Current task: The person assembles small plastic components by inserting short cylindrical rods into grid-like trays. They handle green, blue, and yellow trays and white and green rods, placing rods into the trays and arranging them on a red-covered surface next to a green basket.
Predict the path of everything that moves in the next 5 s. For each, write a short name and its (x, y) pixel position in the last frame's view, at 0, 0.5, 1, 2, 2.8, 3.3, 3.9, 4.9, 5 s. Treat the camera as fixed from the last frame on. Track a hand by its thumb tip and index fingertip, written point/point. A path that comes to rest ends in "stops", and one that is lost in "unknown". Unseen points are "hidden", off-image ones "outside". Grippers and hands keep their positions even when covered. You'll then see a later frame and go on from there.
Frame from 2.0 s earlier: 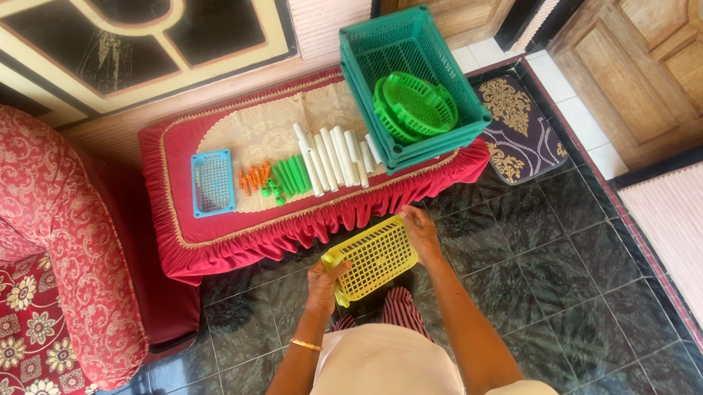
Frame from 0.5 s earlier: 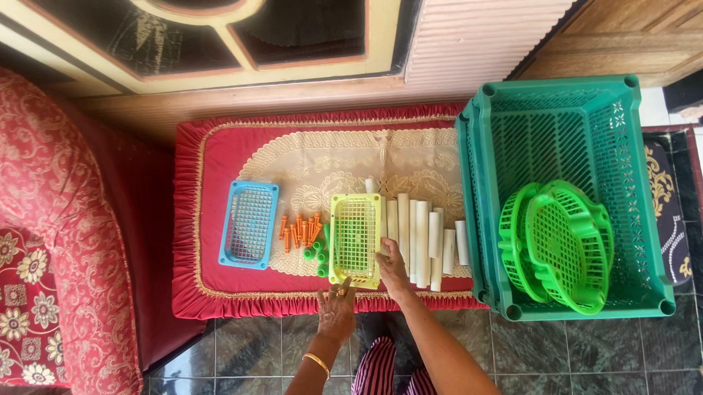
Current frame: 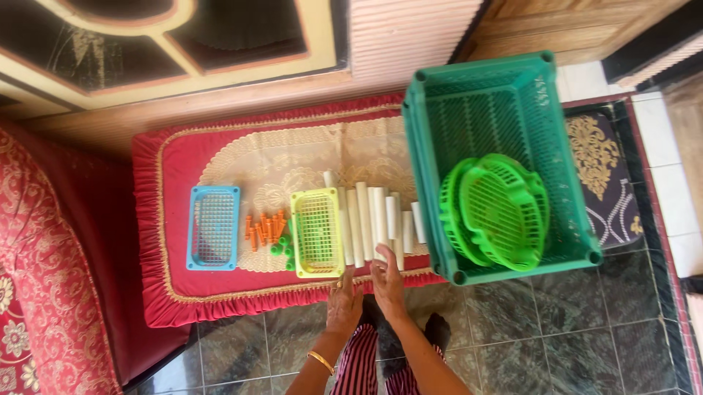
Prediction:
pinkish checked cloth: hidden hidden hidden hidden hidden (471, 281) (502, 305) (503, 383) (475, 389)
stack of teal plastic crates: (497, 167) (497, 167) (497, 167) (467, 177) (488, 178) (462, 173) (440, 168) (484, 172) (484, 172)
left hand: (360, 286)/(352, 267) (440, 309)/(426, 292) (450, 281)/(440, 268) (437, 257)/(435, 256) (453, 257)/(449, 252) (437, 262)/(437, 260) (422, 261)/(426, 256) outside/(466, 345) (433, 386)/(441, 347)
right hand: (370, 266)/(379, 247) (460, 299)/(462, 280) (470, 275)/(471, 258) (466, 272)/(468, 258) (460, 279)/(462, 260) (472, 307)/(473, 291) (526, 318)/(512, 299) (575, 384)/(545, 356) outside/(518, 374)

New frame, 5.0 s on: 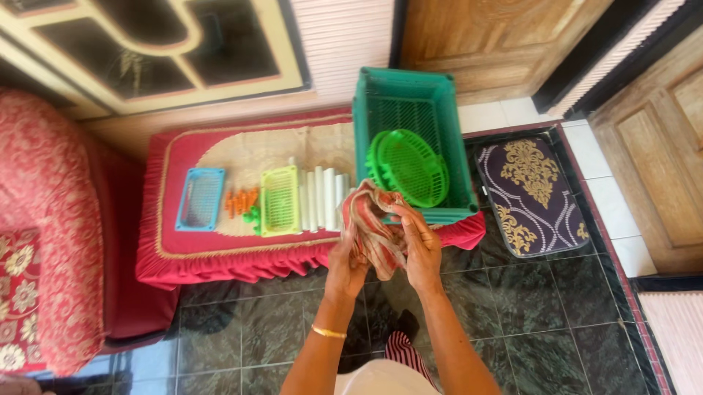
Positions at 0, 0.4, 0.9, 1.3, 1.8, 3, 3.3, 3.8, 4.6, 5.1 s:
blue plastic grid tray: (201, 199) (201, 199) (201, 199) (201, 199) (201, 199) (250, 196) (252, 201) (220, 175) (200, 197) (206, 190)
pinkish checked cloth: (372, 227) (295, 239) (259, 224) (250, 199) (244, 188) (258, 182) (259, 186) (234, 163) (204, 146) (225, 149)
left hand: (347, 229)/(360, 216) (280, 249)/(281, 240) (253, 250)/(249, 232) (233, 226)/(228, 226) (230, 190)/(236, 187) (244, 202)/(240, 193) (243, 203)/(241, 194) (221, 167)/(226, 171) (227, 173)/(229, 169) (226, 167)/(227, 166)
right hand: (406, 218)/(393, 207) (352, 242)/(359, 241) (260, 229)/(264, 230) (264, 207)/(267, 193) (252, 189)/(252, 188) (257, 182)/(269, 168) (258, 181)/(270, 169) (234, 161)/(252, 153) (206, 161)/(205, 131) (220, 162)/(225, 131)

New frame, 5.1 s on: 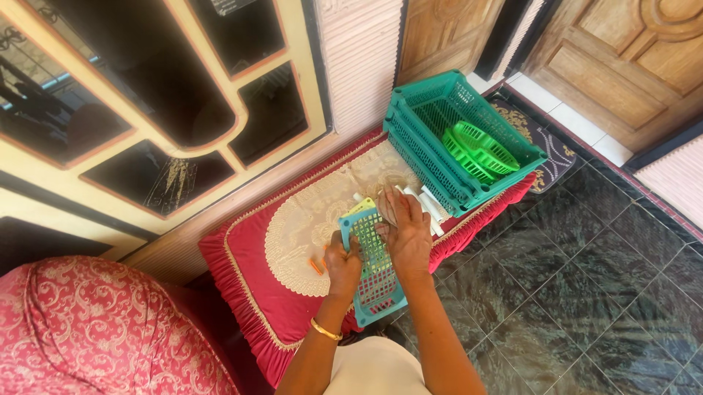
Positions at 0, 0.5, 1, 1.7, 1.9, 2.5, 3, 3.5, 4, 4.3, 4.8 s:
blue plastic grid tray: (375, 264) (371, 260) (374, 256) (372, 258) (368, 258) (365, 258) (368, 259) (361, 259) (360, 265) (360, 262) (389, 255)
pinkish checked cloth: (390, 208) (354, 207) (328, 217) (325, 216) (342, 205) (328, 212) (317, 223) (329, 214) (343, 207) (342, 211) (363, 220)
left hand: (355, 238)/(353, 237) (344, 236)/(346, 232) (338, 241)/(338, 231) (338, 237)/(341, 237) (340, 235)/(342, 236) (335, 236)/(337, 239) (337, 239)/(340, 238) (331, 237)/(331, 241) (331, 241)/(332, 242) (330, 243)/(331, 243) (350, 251)/(347, 247)
right hand: (385, 225)/(386, 191) (356, 230)/(346, 197) (334, 237)/(317, 218) (332, 241)/(312, 222) (346, 229)/(332, 200) (337, 234)/(319, 210) (328, 245)/(306, 226) (337, 236)/(314, 213) (346, 233)/(333, 200) (343, 238)/(331, 205) (371, 235)/(354, 207)

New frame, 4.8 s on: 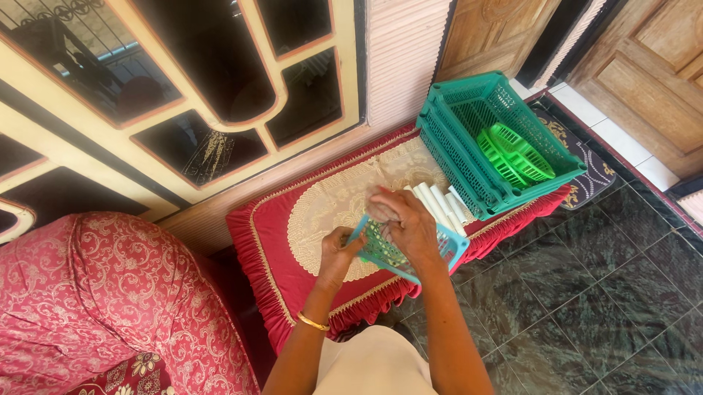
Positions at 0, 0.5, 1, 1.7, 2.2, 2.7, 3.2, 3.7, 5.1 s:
blue plastic grid tray: (404, 247) (387, 225) (383, 226) (400, 225) (400, 222) (395, 227) (395, 223) (402, 225) (393, 227)
pinkish checked cloth: (383, 208) (370, 213) (391, 195) (368, 202) (371, 195) (397, 183) (373, 190) (345, 204) (386, 191)
left hand: (366, 238)/(363, 235) (349, 233)/(351, 233) (349, 232)/(352, 229) (361, 230)/(364, 226) (357, 226)/(361, 231) (359, 231)/(363, 226) (355, 231)/(359, 225) (358, 227)/(361, 235) (354, 235)/(359, 231)
right hand: (390, 225)/(377, 194) (376, 219)/(361, 196) (385, 218)/(380, 184) (375, 228)/(364, 192) (355, 217)/(356, 191) (395, 200)/(389, 177) (376, 209)/(366, 186) (352, 225)/(341, 204) (381, 209)/(377, 188)

